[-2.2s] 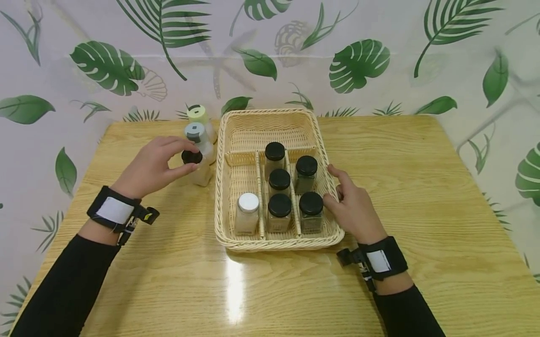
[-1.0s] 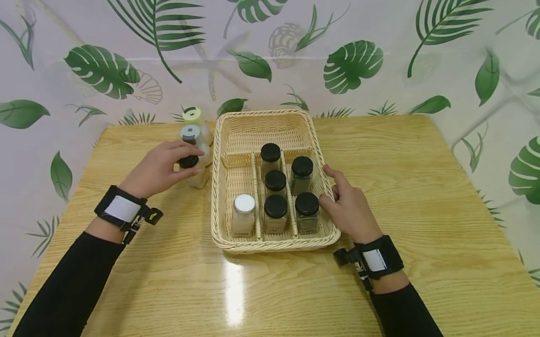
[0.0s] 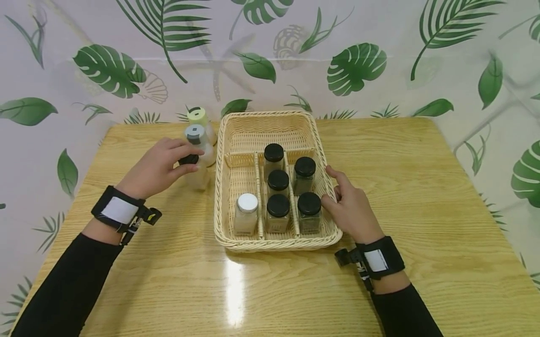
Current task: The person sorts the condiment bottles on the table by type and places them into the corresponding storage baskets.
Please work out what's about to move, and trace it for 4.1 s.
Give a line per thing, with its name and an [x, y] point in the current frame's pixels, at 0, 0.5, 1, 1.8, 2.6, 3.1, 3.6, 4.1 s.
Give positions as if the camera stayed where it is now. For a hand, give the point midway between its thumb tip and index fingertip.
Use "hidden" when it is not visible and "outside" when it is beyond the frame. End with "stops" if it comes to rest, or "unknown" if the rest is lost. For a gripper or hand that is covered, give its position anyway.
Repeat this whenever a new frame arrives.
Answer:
black-lidded jar of beige spice: [195, 173] [199, 168] [199, 164] [215, 164] [229, 161] [240, 164] stops
left hand: [215, 162] [219, 159] [220, 153] [236, 153] [250, 153] [261, 157] [264, 158] [265, 159]

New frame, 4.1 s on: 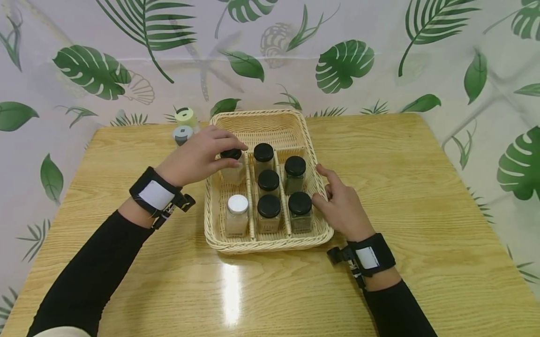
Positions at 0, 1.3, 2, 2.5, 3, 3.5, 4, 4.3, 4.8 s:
left hand: [254, 159] [254, 164] [254, 166] [255, 166] [257, 166] [252, 164] [226, 148] [217, 144] [215, 143]

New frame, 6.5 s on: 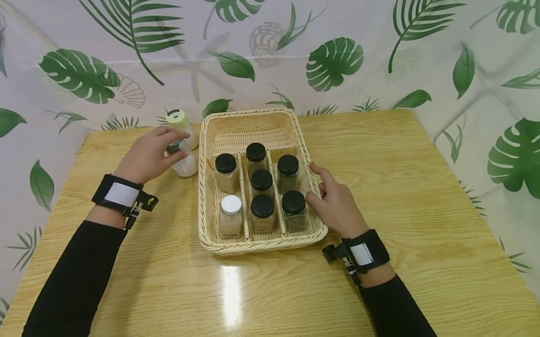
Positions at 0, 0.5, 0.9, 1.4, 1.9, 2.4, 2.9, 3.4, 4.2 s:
shaker with blue-gray cap: [181, 160] [182, 163] [179, 166] [174, 163] [173, 150] [182, 142] [198, 137] [219, 131] [244, 130]
left hand: [204, 147] [203, 148] [202, 150] [201, 146] [201, 134] [208, 125] [219, 123] [230, 122] [245, 122]

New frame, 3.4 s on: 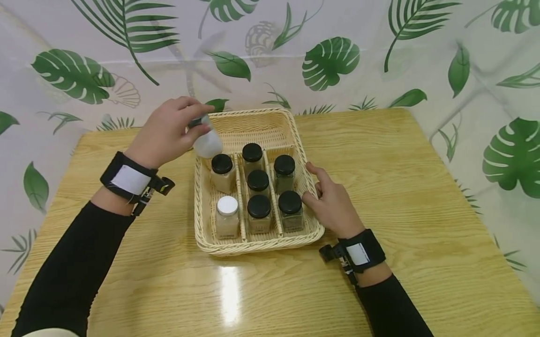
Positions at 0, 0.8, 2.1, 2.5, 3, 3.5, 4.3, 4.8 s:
shaker with blue-gray cap: [205, 137] [218, 135] [239, 130] [244, 129] [252, 129] [258, 127] [266, 125] [267, 124]
left hand: [225, 123] [241, 122] [260, 118] [266, 118] [274, 119] [280, 119] [287, 116] [289, 116]

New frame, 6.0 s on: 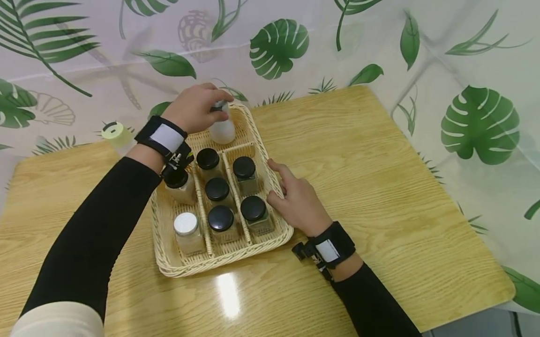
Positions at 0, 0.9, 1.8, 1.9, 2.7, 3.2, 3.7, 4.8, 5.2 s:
shaker with yellow-green cap: [119, 138] [119, 138] [119, 138] [119, 138] [119, 138] [119, 138] [119, 138] [111, 148] [112, 148]
left hand: [243, 113] [242, 115] [241, 117] [242, 116] [183, 111] [149, 121] [138, 127] [148, 132] [148, 133]

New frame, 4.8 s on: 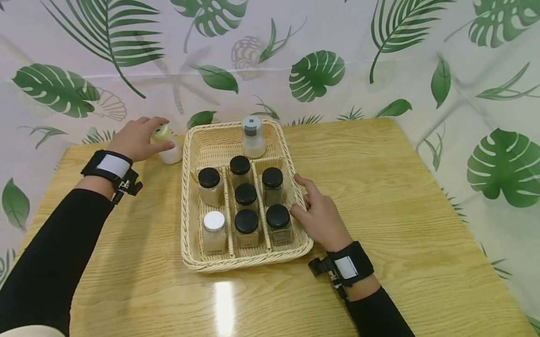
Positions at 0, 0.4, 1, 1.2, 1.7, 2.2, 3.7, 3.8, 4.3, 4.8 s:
shaker with yellow-green cap: [167, 144] [168, 145] [168, 145] [167, 146] [168, 152] [167, 143] [187, 138] [189, 138] [199, 140] [203, 144]
left hand: [189, 135] [189, 136] [188, 136] [188, 138] [189, 141] [188, 133] [207, 127] [209, 128] [219, 130] [222, 134]

